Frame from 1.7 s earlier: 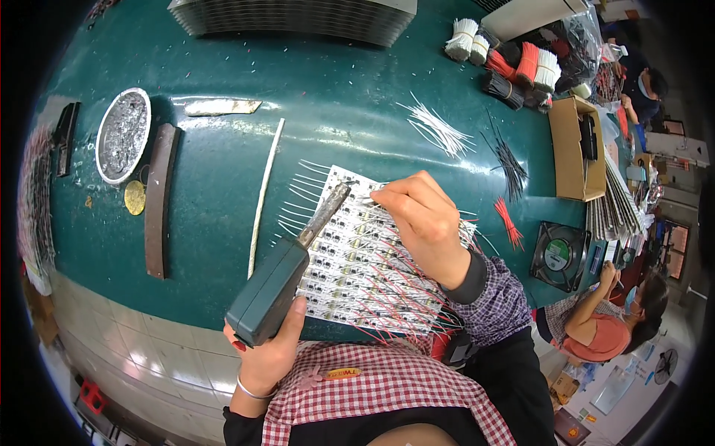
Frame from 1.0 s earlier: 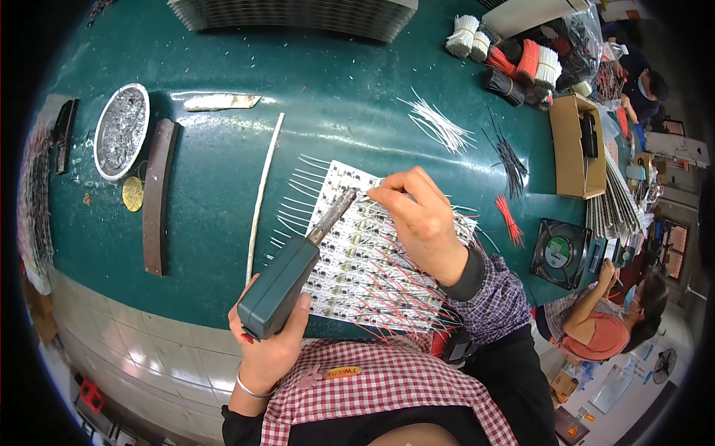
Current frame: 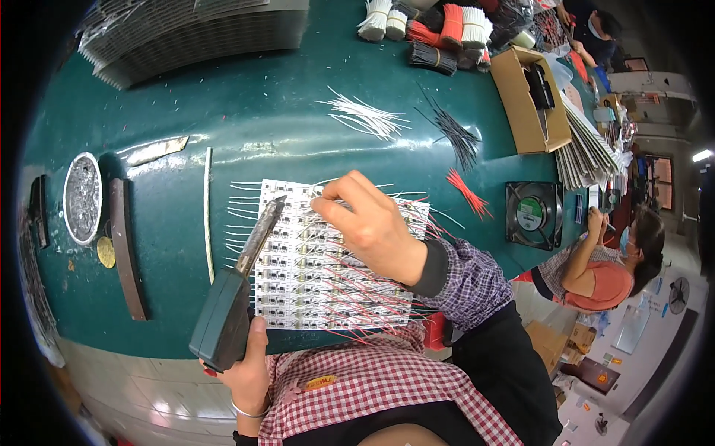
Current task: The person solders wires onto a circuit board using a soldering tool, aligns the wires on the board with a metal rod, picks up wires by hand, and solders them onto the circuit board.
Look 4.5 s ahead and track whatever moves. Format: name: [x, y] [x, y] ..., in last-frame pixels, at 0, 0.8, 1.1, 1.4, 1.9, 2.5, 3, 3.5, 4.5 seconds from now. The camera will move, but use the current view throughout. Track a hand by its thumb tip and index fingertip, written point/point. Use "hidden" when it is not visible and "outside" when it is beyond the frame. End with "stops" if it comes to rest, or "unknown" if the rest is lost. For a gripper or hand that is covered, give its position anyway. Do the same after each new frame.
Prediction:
dark green soldering gun: [229, 303] [239, 311] [247, 311] [250, 310] [248, 317] [247, 323] [252, 323] [246, 330] [254, 334]
small bunch of white wires: [313, 206] [308, 214] [306, 217] [304, 216] [302, 216] [300, 231] [299, 231] [298, 230] [297, 244]
left hand: [253, 321]/[232, 303] [264, 328]/[252, 322] [267, 328]/[254, 320] [268, 327]/[254, 318] [268, 332]/[255, 323] [268, 340]/[253, 331] [271, 340]/[258, 333] [266, 345]/[253, 334] [272, 352]/[259, 342]
right hand: [339, 219]/[325, 205] [337, 222]/[314, 211] [336, 224]/[314, 212] [335, 225]/[312, 212] [333, 227]/[311, 213] [330, 240]/[306, 227] [330, 239]/[307, 225] [328, 240]/[307, 226] [327, 252]/[305, 241]

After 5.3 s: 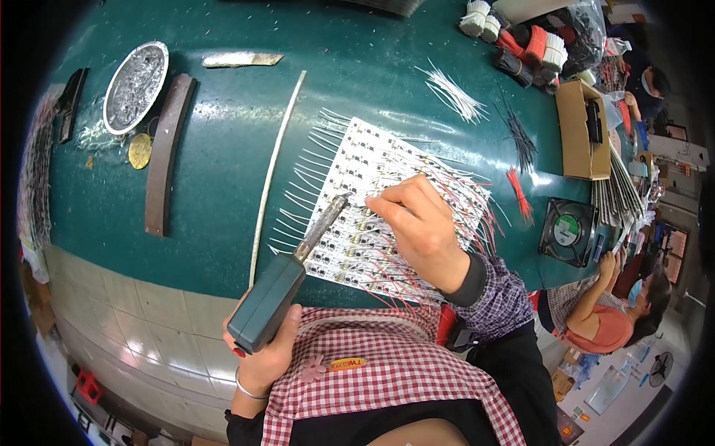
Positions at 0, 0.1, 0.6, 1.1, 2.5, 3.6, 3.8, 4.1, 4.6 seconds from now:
dark green soldering gun: [278, 288] [279, 288] [281, 291] [284, 291] [268, 301] [280, 300] [282, 300] [282, 300] [273, 304]
small bunch of white wires: [365, 203] [364, 204] [367, 204] [367, 204] [388, 234] [361, 218] [361, 217] [361, 217] [368, 222]
left hand: [295, 309]/[280, 293] [295, 310]/[281, 295] [297, 312]/[284, 298] [299, 312]/[288, 300] [289, 324]/[273, 301] [294, 321]/[285, 308] [295, 322]/[286, 309] [295, 321]/[286, 309] [289, 323]/[278, 307]
right hand: [392, 220]/[375, 200] [392, 220]/[374, 200] [395, 220]/[375, 200] [395, 217]/[374, 201] [408, 252]/[396, 230] [390, 230]/[370, 215] [388, 232]/[369, 216] [385, 233]/[370, 215] [394, 237]/[379, 218]

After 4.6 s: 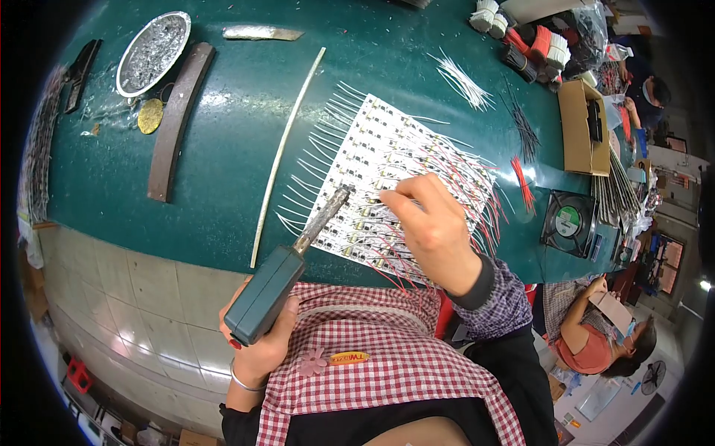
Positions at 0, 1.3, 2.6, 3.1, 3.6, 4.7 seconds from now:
dark green soldering gun: [276, 282] [280, 286] [268, 293] [274, 295] [279, 293] [265, 300]
small bunch of white wires: [380, 197] [366, 205] [363, 220] [362, 216] [360, 215] [358, 232]
left hand: [292, 302]/[280, 285] [291, 307]/[283, 294] [283, 311]/[272, 296] [285, 315]/[277, 301] [288, 315]/[280, 304] [280, 317]/[269, 303]
right hand: [405, 214]/[391, 193] [390, 217]/[374, 203] [388, 233]/[373, 221] [379, 223]/[366, 215] [379, 223]/[366, 215] [381, 244]/[368, 231]

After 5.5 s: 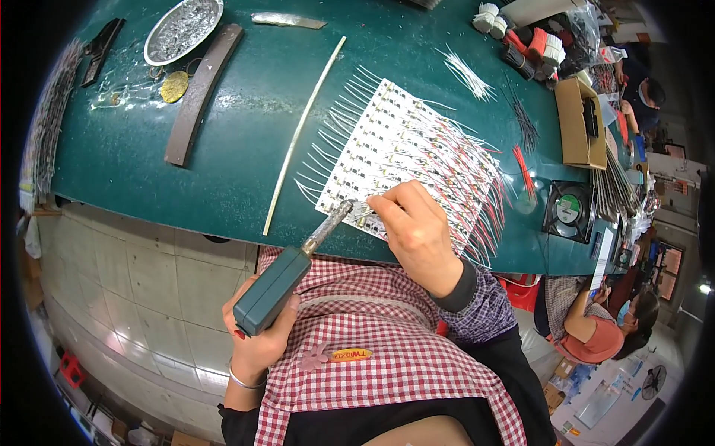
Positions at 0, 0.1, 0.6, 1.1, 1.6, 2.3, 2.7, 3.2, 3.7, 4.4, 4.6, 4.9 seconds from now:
dark green soldering gun: [283, 280] [279, 282] [265, 285] [271, 290] [277, 289] [263, 289] [126, 300] hidden [148, 195] [161, 189] [162, 190] [160, 197]
small bunch of white wires: [368, 203] [368, 203] [415, 205] [365, 214] [361, 216] [359, 220] [371, 223] [450, 69] hidden hidden hidden hidden
small bunch of black wires: hidden hidden hidden hidden hidden hidden hidden hidden [512, 110] [523, 116] [527, 118] [535, 122]
left hand: [292, 302]/[285, 288] [292, 303]/[282, 288] [283, 304]/[271, 289] [285, 308]/[274, 292] [288, 309]/[278, 295] [280, 311]/[267, 297] [162, 311]/[135, 296] [73, 305]/[44, 254] [174, 230]/[166, 201] [192, 223]/[181, 196] [193, 224]/[182, 197] [190, 229]/[179, 203]
right hand: [389, 217]/[376, 202] [389, 217]/[377, 202] [433, 221]/[422, 205] [374, 215]/[374, 210] [370, 218]/[368, 212] [367, 218]/[366, 211] [386, 222]/[384, 215] [460, 85]/[462, 72] [517, 125]/[520, 122] [532, 123]/[532, 115] [536, 124]/[533, 120] [547, 126]/[542, 122]

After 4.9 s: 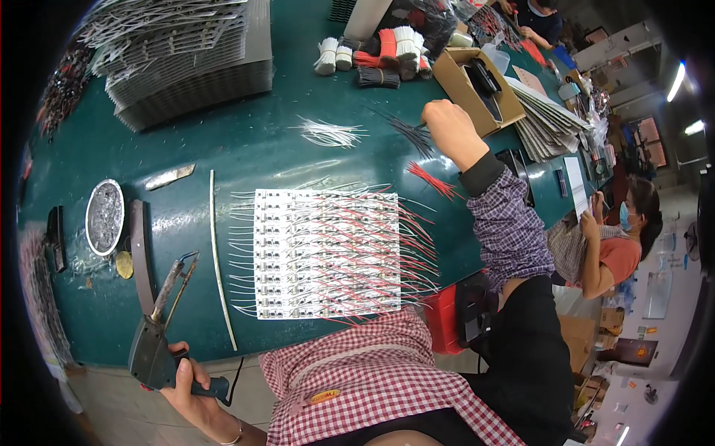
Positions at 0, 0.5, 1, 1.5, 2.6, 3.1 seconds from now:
dark green soldering gun: [153, 347] [151, 345] [150, 342] [149, 338] [160, 330] [214, 259]
small bunch of black wires: [421, 125] [405, 131] [396, 139] [516, 158] [388, 155] [289, 248]
left hand: [181, 361]/[168, 345] [178, 358]/[166, 343] [180, 357]/[168, 341] [175, 350]/[163, 334] [195, 338]/[188, 322] [262, 273]/[242, 252]
right hand: [434, 120]/[429, 120] [424, 127]/[417, 127] [411, 144]/[410, 145] [518, 166]/[518, 154] [411, 163]/[402, 149] [316, 255]/[298, 242]

